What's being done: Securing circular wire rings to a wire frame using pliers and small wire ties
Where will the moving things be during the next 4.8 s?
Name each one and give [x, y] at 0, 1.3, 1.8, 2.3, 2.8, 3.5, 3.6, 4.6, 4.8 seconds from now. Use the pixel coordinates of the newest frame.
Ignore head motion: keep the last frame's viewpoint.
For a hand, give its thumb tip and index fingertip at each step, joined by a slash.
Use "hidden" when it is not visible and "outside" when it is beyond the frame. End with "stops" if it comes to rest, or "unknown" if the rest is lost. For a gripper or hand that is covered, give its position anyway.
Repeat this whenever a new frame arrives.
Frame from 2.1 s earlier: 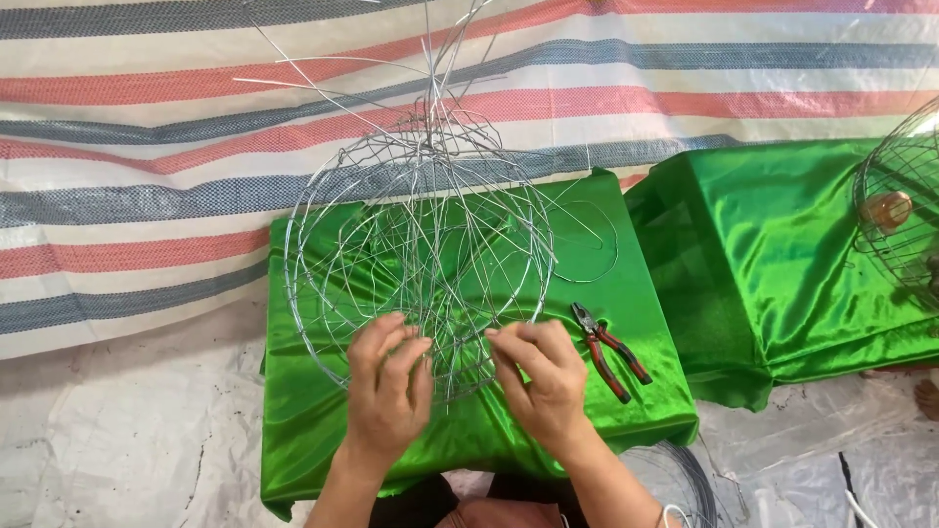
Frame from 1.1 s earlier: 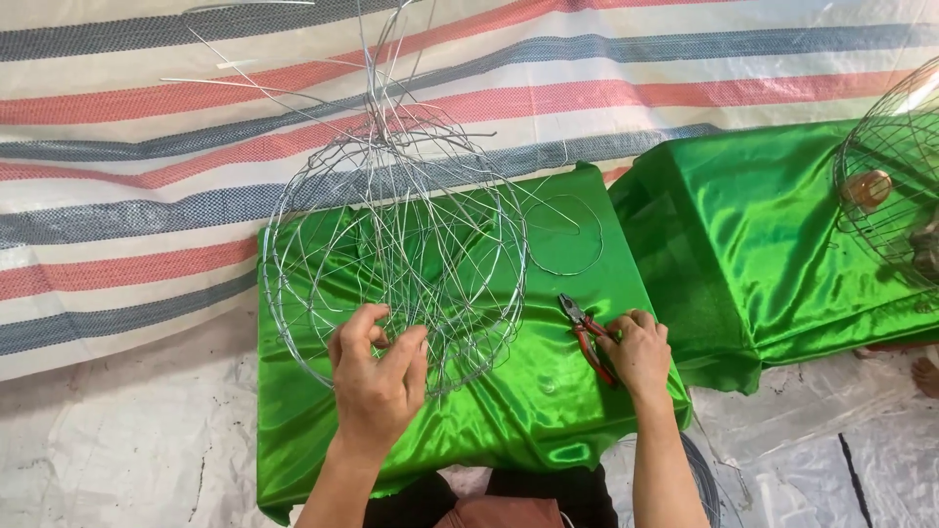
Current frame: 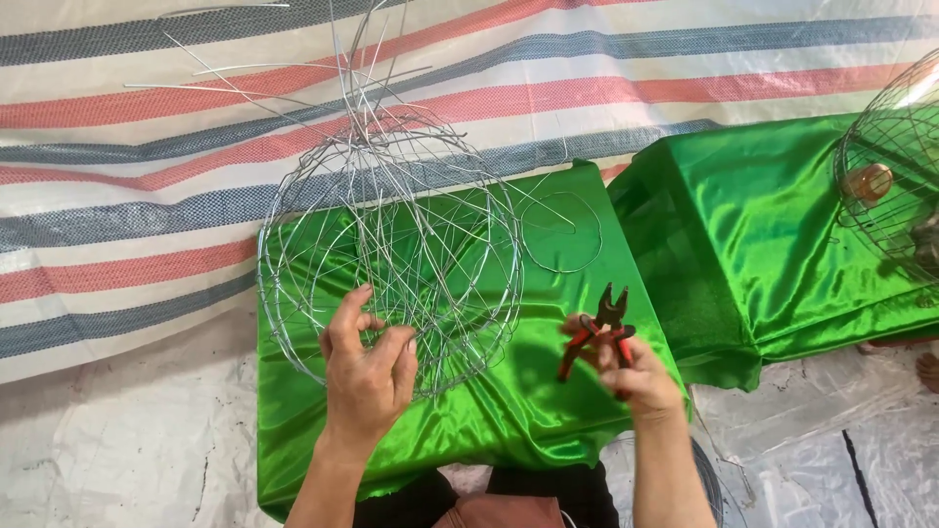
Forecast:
red and black pliers: [605, 329] [477, 356] [475, 349] [477, 350] [486, 354] [570, 312] [571, 318] [577, 335] [577, 335]
left hand: [414, 339]/[409, 335] [417, 327]/[411, 328] [414, 323]/[412, 328] [414, 325]/[413, 330] [422, 323]/[423, 326] [432, 329]/[420, 321] [437, 334]/[424, 322] [447, 323]/[424, 319] [444, 325]/[423, 325]
right hand: [599, 376]/[584, 342] [490, 367]/[506, 373] [499, 364]/[510, 366] [497, 369]/[508, 375] [510, 387]/[502, 371] [572, 356]/[562, 337] [577, 354]/[572, 338] [468, 322]/[462, 314] [471, 325]/[470, 309]

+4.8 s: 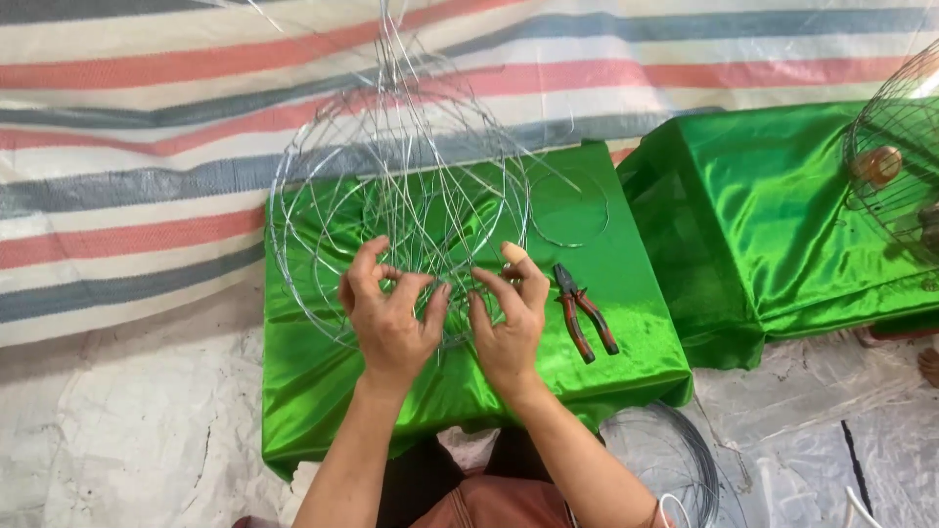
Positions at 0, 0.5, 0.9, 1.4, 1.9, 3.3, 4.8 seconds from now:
left hand: [447, 284]/[426, 285] [437, 288]/[418, 284] [409, 299]/[408, 279] [369, 393]/[322, 380] [434, 397]/[424, 376] [455, 326]/[456, 331] [444, 317]/[436, 327]
right hand: [473, 289]/[472, 270] [452, 303]/[447, 284] [488, 289]/[496, 261] [518, 333]/[519, 319] [464, 356]/[472, 339] [457, 344]/[463, 344] [467, 346]/[463, 336]

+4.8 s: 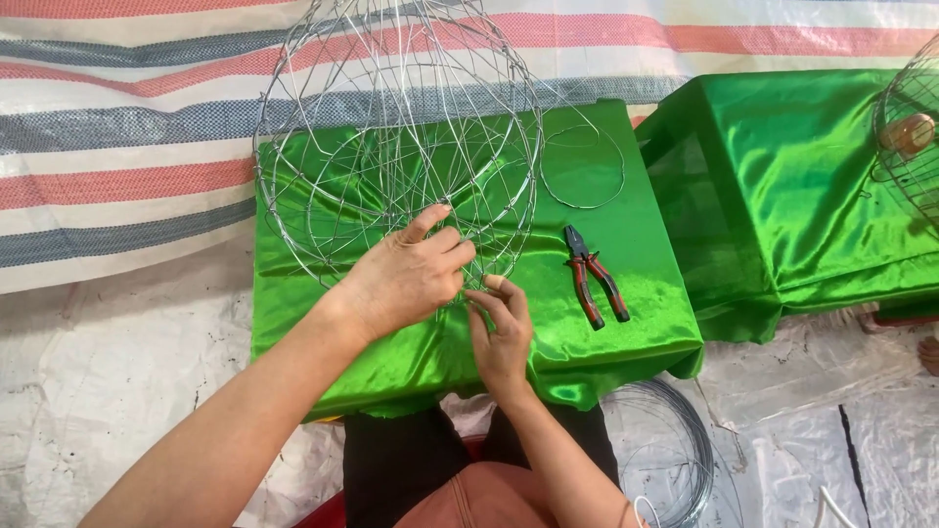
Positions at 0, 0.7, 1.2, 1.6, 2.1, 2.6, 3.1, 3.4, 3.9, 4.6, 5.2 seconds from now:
round silver wire frame: [399, 150] [398, 155] [397, 157] [404, 154] [413, 145] [425, 137] [406, 154] [421, 169] [418, 168] [415, 165] [416, 160]
left hand: [450, 267]/[441, 277] [419, 315]/[420, 307] [429, 307]/[438, 301] [358, 319]/[353, 307] [307, 209]/[263, 183] [335, 240]/[279, 179] [351, 297]/[287, 251] [388, 312]/[334, 265] [414, 349]/[413, 328] [429, 302]/[428, 281] [435, 298]/[430, 290]
right hand: [472, 304]/[468, 293] [444, 306]/[452, 294] [455, 309]/[445, 299] [503, 287]/[508, 273] [524, 230]/[538, 207] [574, 216]/[582, 214] [586, 186]/[584, 182] [576, 184]/[576, 173] [520, 295]/[516, 286] [465, 290]/[465, 276] [440, 298]/[468, 286]

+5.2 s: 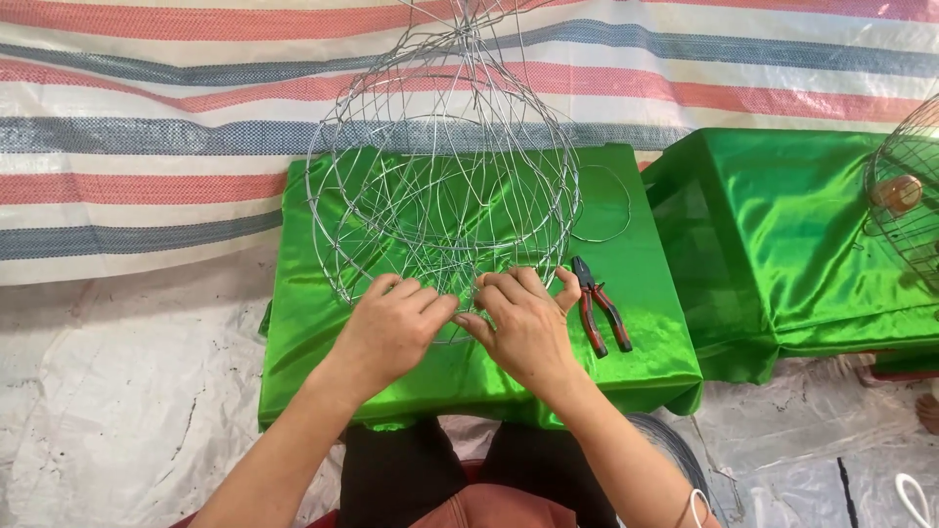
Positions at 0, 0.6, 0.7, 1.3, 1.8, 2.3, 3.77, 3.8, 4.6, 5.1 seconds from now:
left hand: [450, 316]/[445, 308] [440, 318]/[443, 305] [440, 319]/[437, 311] [442, 322]/[448, 309] [443, 306]/[442, 303] [433, 314]/[452, 294] [412, 244]/[391, 263] [413, 244]/[391, 263] [413, 250]/[390, 227] [434, 314]/[429, 291]
right hand: [455, 316]/[482, 307] [466, 314]/[487, 314] [465, 315]/[483, 315] [462, 328]/[497, 321] [465, 307]/[501, 318] [475, 301]/[499, 295] [397, 268]/[441, 280] [397, 270]/[442, 281] [484, 268]/[480, 263] [450, 316]/[468, 300]

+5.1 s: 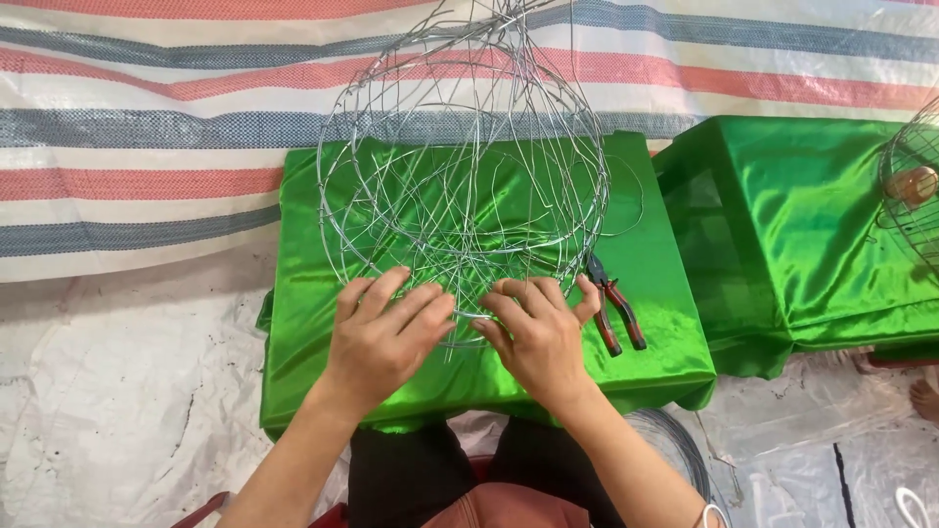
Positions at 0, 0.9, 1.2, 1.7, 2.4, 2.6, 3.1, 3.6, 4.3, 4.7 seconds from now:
round silver wire frame: [462, 188] [459, 185] [457, 184] [454, 188] [454, 188] [455, 184] [468, 161] [432, 159] [434, 157] [426, 156]
left hand: [454, 320]/[449, 296] [436, 300]/[446, 297] [447, 303]/[451, 293] [456, 365]/[458, 347] [486, 370]/[478, 341] [492, 353]/[497, 338] [495, 324]/[499, 314] [494, 321]/[488, 314] [495, 323]/[496, 298] [479, 328]/[464, 290]
right hand: [470, 321]/[488, 303] [474, 306]/[480, 304] [477, 304]/[479, 294] [540, 334]/[533, 325] [516, 357]/[510, 343] [514, 357]/[509, 339] [491, 334]/[496, 307] [482, 322]/[480, 290] [487, 313]/[484, 299] [481, 317]/[475, 305]

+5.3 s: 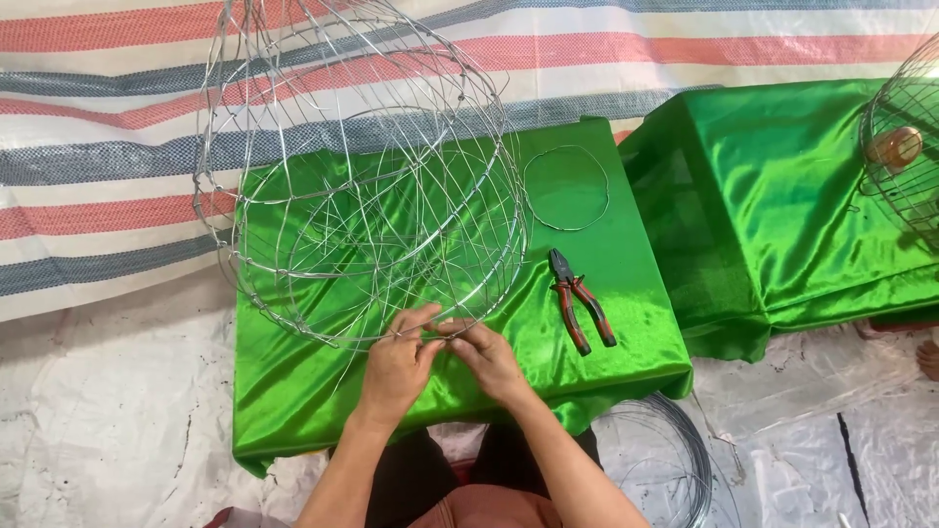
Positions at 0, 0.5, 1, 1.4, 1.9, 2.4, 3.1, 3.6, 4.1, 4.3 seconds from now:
round silver wire frame: [364, 179] [372, 182] [373, 191] [349, 179] [359, 181] [354, 185] [388, 190] [370, 181] [357, 176] [366, 177]
left hand: [444, 342]/[441, 317] [445, 350]/[449, 344] [450, 351]/[456, 355] [446, 338]/[448, 334] [439, 328]/[448, 341] [436, 332]/[442, 344] [456, 351]/[453, 364] [443, 333]/[449, 334] [448, 328]/[446, 312] [458, 330]/[455, 319]
right hand: [448, 340]/[435, 328] [461, 341]/[455, 364] [461, 359]/[475, 389] [462, 373]/[456, 356] [443, 363]/[453, 330] [438, 354]/[449, 336] [444, 349]/[440, 362] [458, 355]/[449, 352] [448, 383]/[436, 394] [454, 394]/[444, 411]

